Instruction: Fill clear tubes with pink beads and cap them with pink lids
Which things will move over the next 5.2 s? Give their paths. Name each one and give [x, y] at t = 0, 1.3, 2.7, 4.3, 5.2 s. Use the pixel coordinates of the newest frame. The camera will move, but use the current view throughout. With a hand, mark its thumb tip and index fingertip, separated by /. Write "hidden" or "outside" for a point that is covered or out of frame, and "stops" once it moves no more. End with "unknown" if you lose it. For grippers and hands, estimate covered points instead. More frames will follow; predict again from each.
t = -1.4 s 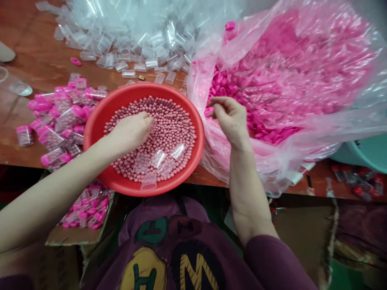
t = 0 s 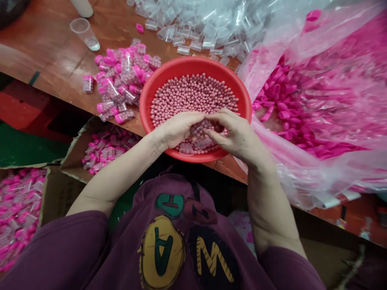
clear plastic tube: [199, 129] [197, 122] [200, 117] [199, 121] [207, 122]
pink flip-top lid: hidden [264, 117] [204, 105] [210, 110] [212, 112]
left hand: [208, 116]/[209, 122] [196, 96]/[205, 108] [210, 111]/[208, 108] [213, 109]/[207, 115] [210, 115]/[215, 123]
right hand: [204, 132]/[199, 125] [260, 116]/[261, 117] [206, 110]/[204, 109] unknown

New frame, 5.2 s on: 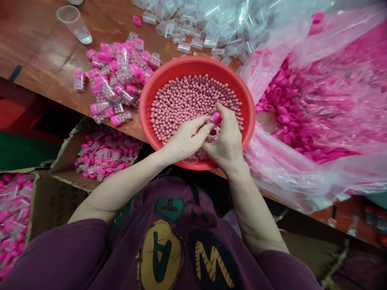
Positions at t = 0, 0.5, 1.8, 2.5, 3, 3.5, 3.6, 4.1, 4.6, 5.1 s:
clear plastic tube: [210, 127] [204, 121] hidden hidden hidden hidden hidden hidden hidden hidden
pink flip-top lid: [216, 118] [206, 110] hidden hidden hidden hidden hidden hidden hidden hidden
clear plastic tube: hidden hidden [210, 108] [215, 96] [226, 111] [230, 111] [229, 115] [211, 118] stops
pink flip-top lid: hidden hidden hidden hidden [266, 112] [262, 82] [233, 102] [209, 105] [211, 101] [213, 104]
left hand: [215, 121]/[219, 129] [206, 113]/[208, 122] [210, 112]/[211, 110] [218, 106]/[212, 98] [227, 119]/[229, 115] [234, 118]/[239, 105] [234, 118]/[236, 109] [219, 110]/[221, 108] [215, 109]/[218, 110] [215, 109]/[216, 112]
right hand: [203, 129]/[213, 102] [204, 118]/[203, 100] [214, 125]/[212, 115] [246, 94]/[237, 89] [266, 112]/[261, 111] [270, 89]/[258, 83] [253, 93]/[240, 91] [221, 110]/[215, 100] [221, 101]/[216, 102] [224, 111]/[215, 103]

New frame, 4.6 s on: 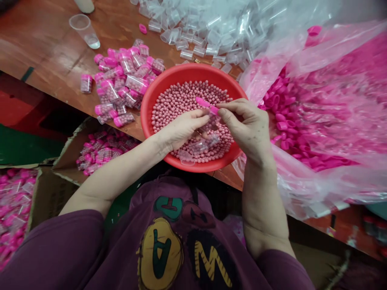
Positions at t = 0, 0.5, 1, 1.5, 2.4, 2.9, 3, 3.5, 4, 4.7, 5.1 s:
clear plastic tube: [209, 122] [206, 123] [208, 123] [216, 135] [208, 123] hidden hidden hidden hidden hidden hidden
pink flip-top lid: [209, 107] [211, 110] [213, 111] [226, 128] [215, 113] hidden hidden hidden hidden hidden hidden
large plastic bag of pink lids: [320, 113] [320, 113] [320, 113] [320, 113] [320, 113] [320, 113] [320, 113] [358, 131] [359, 142] [385, 137] outside
left hand: [213, 115]/[215, 115] [213, 115]/[213, 118] [218, 118]/[215, 120] [234, 130]/[221, 134] [219, 113]/[212, 119] unknown
right hand: [218, 108]/[213, 108] [221, 117]/[213, 110] [221, 116]/[214, 116] [246, 96]/[216, 108] [198, 129]/[211, 102] [272, 113]/[267, 105] [288, 128]/[281, 130] [253, 163]/[264, 155] outside [285, 168]/[277, 166] [332, 171]/[327, 155]

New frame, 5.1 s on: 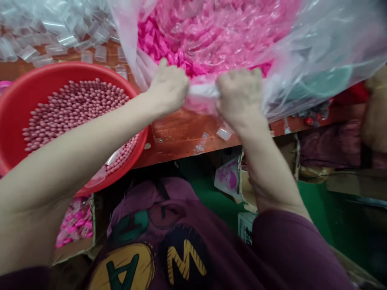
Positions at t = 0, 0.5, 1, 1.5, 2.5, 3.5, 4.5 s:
clear plastic tube: [79, 151] [79, 151] [79, 151] [79, 151] [79, 151] [79, 105] [115, 104]
large plastic bag of pink lids: [221, 40] [218, 42] [218, 44] [214, 48] [212, 19] [135, 40] [135, 40]
left hand: [179, 87]/[182, 91] [182, 148]/[192, 123] [198, 106]/[201, 109] [201, 111]/[199, 108] [190, 126]/[195, 119] [70, 117]/[74, 101] [117, 115]/[116, 110]
right hand: [221, 93]/[215, 81] [218, 138]/[220, 133] [217, 139]/[217, 135] [245, 126]/[254, 123] unknown

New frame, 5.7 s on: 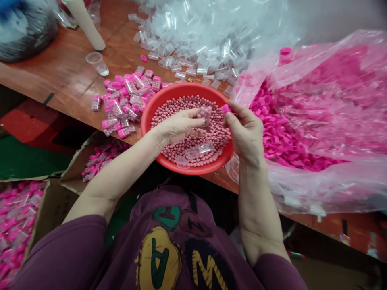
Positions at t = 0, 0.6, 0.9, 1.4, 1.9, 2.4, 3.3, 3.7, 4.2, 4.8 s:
clear plastic tube: [204, 116] [199, 129] [197, 134] [196, 137] [197, 129] [196, 126] [195, 129] [196, 132] [195, 128] [192, 127]
pink flip-top lid: [226, 110] [200, 122] [204, 130] [207, 127] [212, 123] [205, 118] [202, 126] [204, 131] [197, 121] [195, 121]
left hand: [208, 123]/[212, 114] [202, 141]/[201, 135] [201, 145]/[200, 138] [199, 145]/[193, 139] [200, 139]/[203, 128] [198, 136]/[202, 125] [201, 127]/[198, 129] [197, 130]/[196, 133] [202, 127]/[199, 126] [198, 124]/[196, 127]
right hand: [223, 110]/[223, 102] [206, 123]/[198, 121] [210, 131]/[200, 131] [211, 129]/[203, 127] [217, 122]/[209, 123] [211, 121]/[206, 116] [207, 126]/[200, 127] [210, 131]/[202, 134] [201, 120]/[196, 118] [201, 125]/[193, 119]

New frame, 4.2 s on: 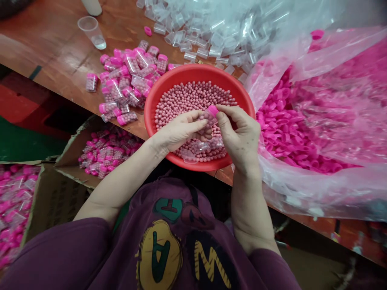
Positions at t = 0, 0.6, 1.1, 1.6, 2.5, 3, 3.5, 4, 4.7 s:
clear plastic tube: [207, 119] [204, 118] [208, 126] [209, 136] [202, 119] [193, 108] [159, 84] [122, 59] [122, 59]
pink flip-top lid: [213, 111] [211, 112] [217, 123] [219, 135] [208, 112] [197, 100] [160, 76] [121, 51] [121, 51]
clear plastic tube: [202, 147] [202, 147] [202, 147] [202, 147] [202, 147] [202, 147] [202, 147] [188, 130] [225, 121]
left hand: [216, 119]/[212, 117] [210, 115]/[209, 118] [227, 126]/[212, 128] [231, 134]/[213, 138] [207, 118]/[205, 118] [197, 101]/[196, 92] [164, 78]/[171, 75] [183, 134]/[181, 131] [213, 126]/[224, 118]
right hand: [217, 110]/[210, 108] [216, 116]/[206, 109] [237, 103]/[220, 96] [220, 93]/[190, 100] [198, 124]/[202, 105] [189, 128]/[202, 89] [208, 142]/[202, 135] [203, 150]/[197, 143] [219, 124]/[224, 116]

